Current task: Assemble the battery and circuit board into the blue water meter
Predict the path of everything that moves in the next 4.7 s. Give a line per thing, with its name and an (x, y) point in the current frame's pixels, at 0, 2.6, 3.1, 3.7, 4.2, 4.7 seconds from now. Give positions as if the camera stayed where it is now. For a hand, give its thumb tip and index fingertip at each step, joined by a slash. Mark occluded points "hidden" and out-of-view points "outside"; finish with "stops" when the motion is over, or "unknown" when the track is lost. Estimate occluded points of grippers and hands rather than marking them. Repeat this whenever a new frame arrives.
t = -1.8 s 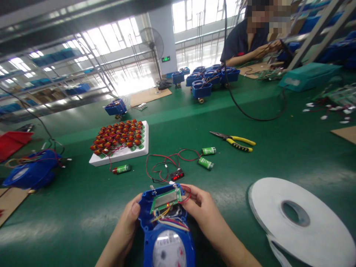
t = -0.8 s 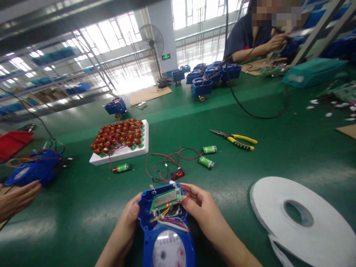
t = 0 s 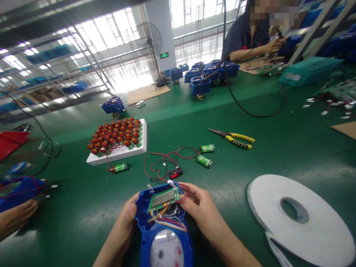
blue water meter: (164, 229) (154, 189) (166, 219) (164, 228) stops
left hand: (137, 201)/(153, 192) (138, 200)/(150, 197) (132, 203)/(146, 203) (136, 203)/(154, 194) stops

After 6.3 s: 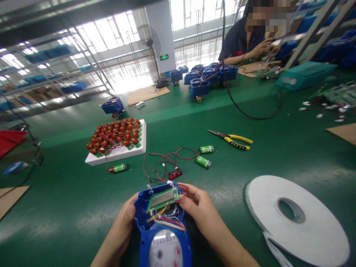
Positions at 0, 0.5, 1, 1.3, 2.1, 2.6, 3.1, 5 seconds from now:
blue water meter: (163, 228) (163, 229) (163, 228) (163, 230) (163, 229) (163, 229) (163, 229) (154, 238)
green battery with red cap and leads: (118, 168) (118, 168) (118, 168) (118, 168) (118, 168) (118, 168) (118, 168) outside
left hand: (135, 203)/(153, 192) (135, 203)/(153, 193) (135, 203)/(152, 192) (134, 203)/(152, 192) (135, 201)/(151, 193) (135, 202)/(153, 192) (131, 206)/(152, 191) outside

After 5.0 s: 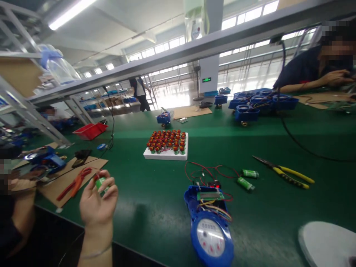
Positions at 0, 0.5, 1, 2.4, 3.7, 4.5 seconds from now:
green battery with red cap and leads: (102, 185) (129, 232) outside outside outside outside
roll of white double-sided tape: (331, 247) outside outside outside (185, 265) (189, 259)

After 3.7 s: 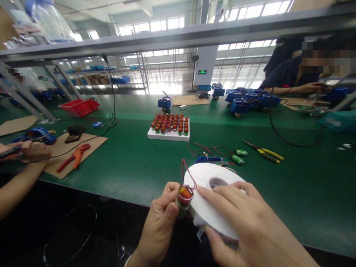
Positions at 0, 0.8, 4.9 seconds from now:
roll of white double-sided tape: (217, 194) (220, 193) (293, 203)
left hand: (175, 200)/(189, 192) (183, 211)/(182, 194) (195, 166)/(187, 159)
right hand: (211, 217)/(195, 191) (204, 216)/(192, 186) unknown

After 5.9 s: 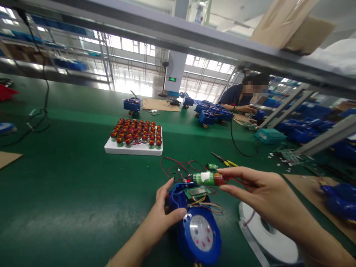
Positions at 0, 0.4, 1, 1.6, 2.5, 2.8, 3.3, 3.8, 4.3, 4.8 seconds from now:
blue water meter: (196, 222) (196, 223) (196, 225) (196, 227) (195, 231) (196, 226) (196, 221) (191, 219) stops
green battery with red cap and leads: (208, 179) (187, 190) (183, 195) (180, 195) (177, 194) (179, 196) (178, 198) stops
right hand: (222, 186)/(218, 176) (196, 193)/(187, 185) (188, 199)/(180, 195) (183, 199)/(181, 199) (181, 199)/(178, 199) (188, 200)/(174, 192) (226, 219)/(219, 215) (244, 164)/(238, 160) (223, 164)/(217, 162) (221, 164)/(216, 163)

